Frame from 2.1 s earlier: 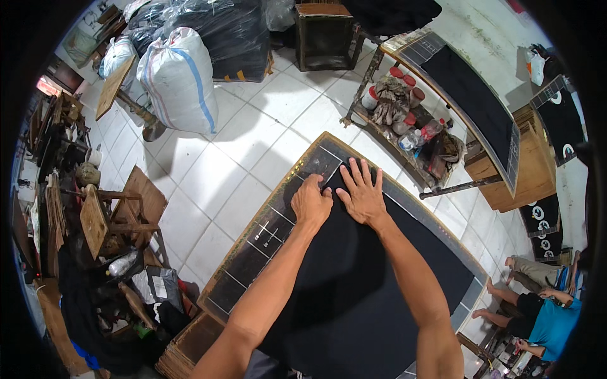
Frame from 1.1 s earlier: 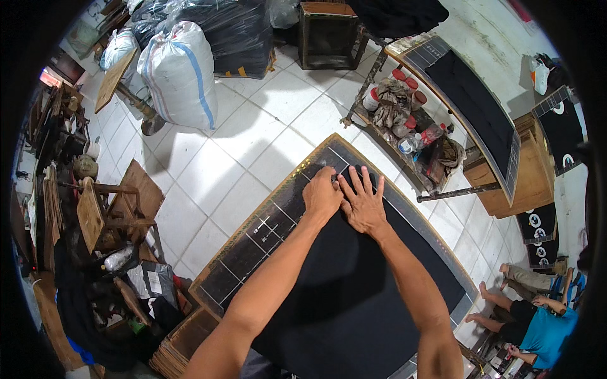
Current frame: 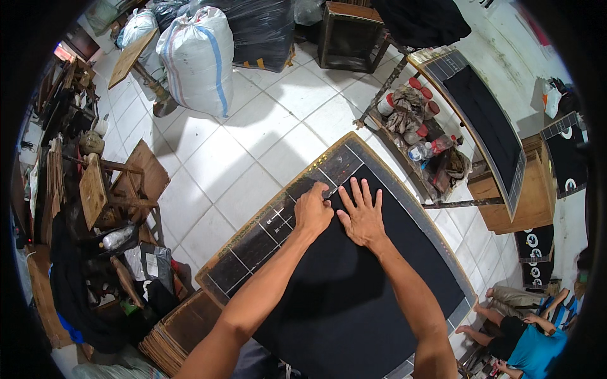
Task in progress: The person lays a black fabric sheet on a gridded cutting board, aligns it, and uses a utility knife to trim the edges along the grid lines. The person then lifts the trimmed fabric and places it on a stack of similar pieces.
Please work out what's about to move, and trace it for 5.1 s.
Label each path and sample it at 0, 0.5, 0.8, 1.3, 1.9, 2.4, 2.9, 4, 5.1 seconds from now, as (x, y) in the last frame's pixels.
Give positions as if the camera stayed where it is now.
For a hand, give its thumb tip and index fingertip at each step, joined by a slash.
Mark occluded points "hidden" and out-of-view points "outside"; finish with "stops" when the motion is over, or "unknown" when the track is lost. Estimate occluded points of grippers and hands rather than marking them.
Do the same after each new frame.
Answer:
black fabric sheet: (354, 275) (354, 275) (355, 275) (355, 277) (353, 277) (354, 277) (354, 279) (366, 291) (358, 281)
left hand: (326, 201)/(324, 189) (328, 201)/(325, 188) (322, 212)/(319, 197) (323, 210)/(318, 195) (320, 213)/(318, 198) (313, 224)/(312, 210) (310, 224)/(309, 211) (295, 224)/(295, 211) (298, 235)/(296, 220)
right hand: (340, 212)/(342, 187) (330, 221)/(334, 196) (331, 220)/(335, 195) (326, 225)/(333, 199) (325, 227)/(331, 202) unknown

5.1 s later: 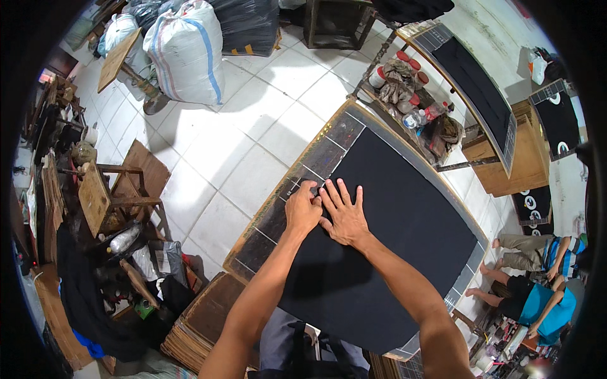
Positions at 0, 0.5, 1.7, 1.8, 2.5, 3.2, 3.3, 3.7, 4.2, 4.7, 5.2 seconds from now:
black fabric sheet: (379, 237) (377, 238) (377, 238) (377, 238) (377, 239) (373, 239) (373, 240) (370, 242) (371, 243) (370, 244) (366, 247)
left hand: (318, 199)/(313, 185) (312, 209)/(307, 194) (309, 206)/(307, 192) (310, 207)/(307, 193) (310, 215)/(306, 201) (308, 211)/(303, 199) (305, 215)/(300, 203) (304, 221)/(299, 209) (301, 228)/(295, 216) (297, 226)/(292, 214) (296, 233)/(290, 220)

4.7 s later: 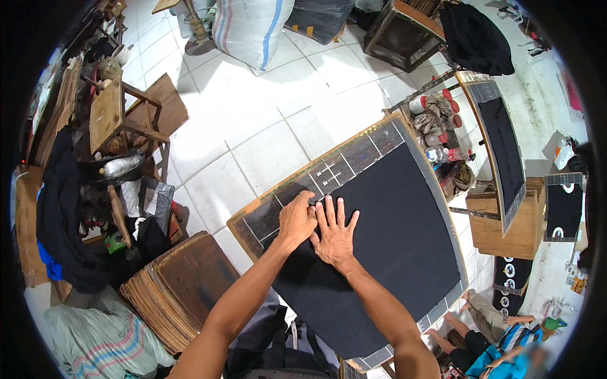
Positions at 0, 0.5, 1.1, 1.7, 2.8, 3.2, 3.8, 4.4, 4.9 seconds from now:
left hand: (312, 208)/(311, 195) (308, 214)/(308, 200) (302, 223)/(301, 208) (298, 219)/(297, 205) (284, 228)/(284, 216) (279, 232)/(279, 220) (252, 230)/(260, 227) (275, 241)/(271, 238) (273, 234)/(267, 231)

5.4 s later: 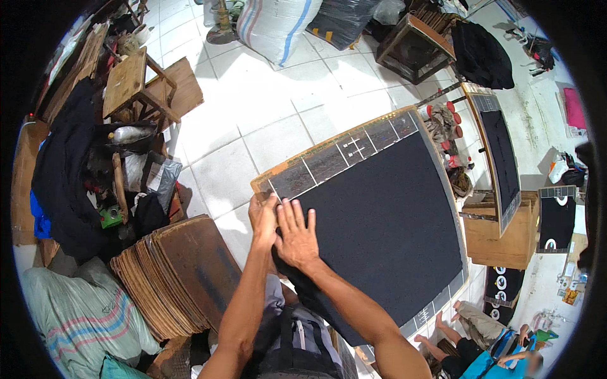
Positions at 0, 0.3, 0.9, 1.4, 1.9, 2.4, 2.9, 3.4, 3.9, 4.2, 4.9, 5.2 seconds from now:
black fabric sheet: (381, 233) (374, 234) (374, 234) (374, 234) (374, 234) (374, 234) (374, 234) (374, 234) (374, 234) (374, 234) (419, 256) (463, 272)
gridded board with wooden edge: (377, 227) (377, 227) (377, 227) (377, 227) (377, 227) (377, 227) (377, 227) (377, 227) (377, 227) (377, 227) (417, 256) (459, 272)
left hand: (275, 196)/(268, 190) (273, 198)/(263, 192) (350, 171)/(339, 141) (429, 230)/(441, 208) (428, 224)/(440, 203) (431, 229)/(446, 208) (437, 281)/(456, 271) (308, 358)/(316, 354) (321, 325)/(334, 297) (293, 207)/(289, 176) (400, 288)/(395, 264) (467, 298)/(472, 282)
right hand: (274, 235)/(282, 206) (350, 207)/(367, 185) (393, 175)/(408, 162) (428, 234)/(443, 230) (448, 256)/(454, 269) (385, 299)/(393, 313) (343, 315)/(355, 328) (410, 284)/(423, 290) (389, 277)/(407, 279) (369, 306)/(390, 307) (385, 346)/(375, 341) (409, 355)/(405, 349)

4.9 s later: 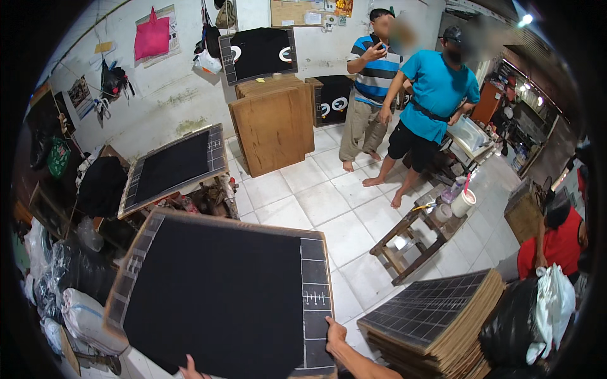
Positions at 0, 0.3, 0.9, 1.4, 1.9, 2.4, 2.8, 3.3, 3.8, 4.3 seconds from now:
black fabric sheet: (220, 294) (242, 234) (256, 219) (216, 333) (225, 344) (217, 339) stops
gridded board with wooden edge: (225, 292) (245, 235) (257, 219) (220, 328) (226, 341) (219, 340) (219, 340) (219, 340) (229, 337) (219, 336)
left hand: (187, 356)/(180, 351) (209, 278)/(199, 270) (242, 276)/(234, 268) outside outside (179, 353)/(166, 343) (169, 321)/(153, 313) (242, 320)/(229, 299) (150, 367)/(151, 368) outside
right hand: (327, 317)/(326, 323) (351, 278)/(345, 283) (365, 243)/(361, 246) (329, 309)/(333, 317) (316, 327)/(319, 332) (230, 325)/(234, 303) unknown

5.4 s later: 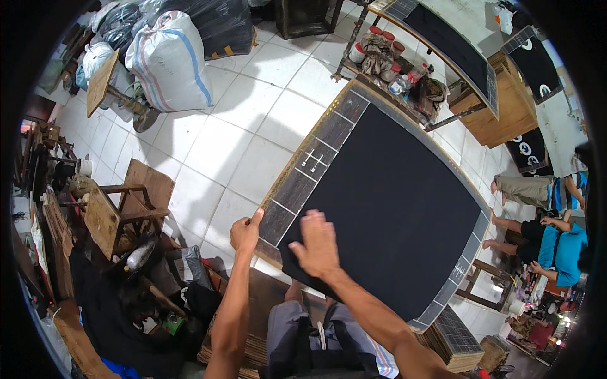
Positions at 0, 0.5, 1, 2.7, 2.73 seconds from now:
left hand: (261, 210)/(254, 232) (264, 214)/(257, 233) (319, 179)/(294, 159) (391, 158)/(388, 133) (391, 158)/(388, 133)
right hand: (295, 245)/(309, 219) (291, 244)/(298, 219) (375, 167)/(391, 151) (467, 193)/(476, 199) (465, 197)/(476, 203)

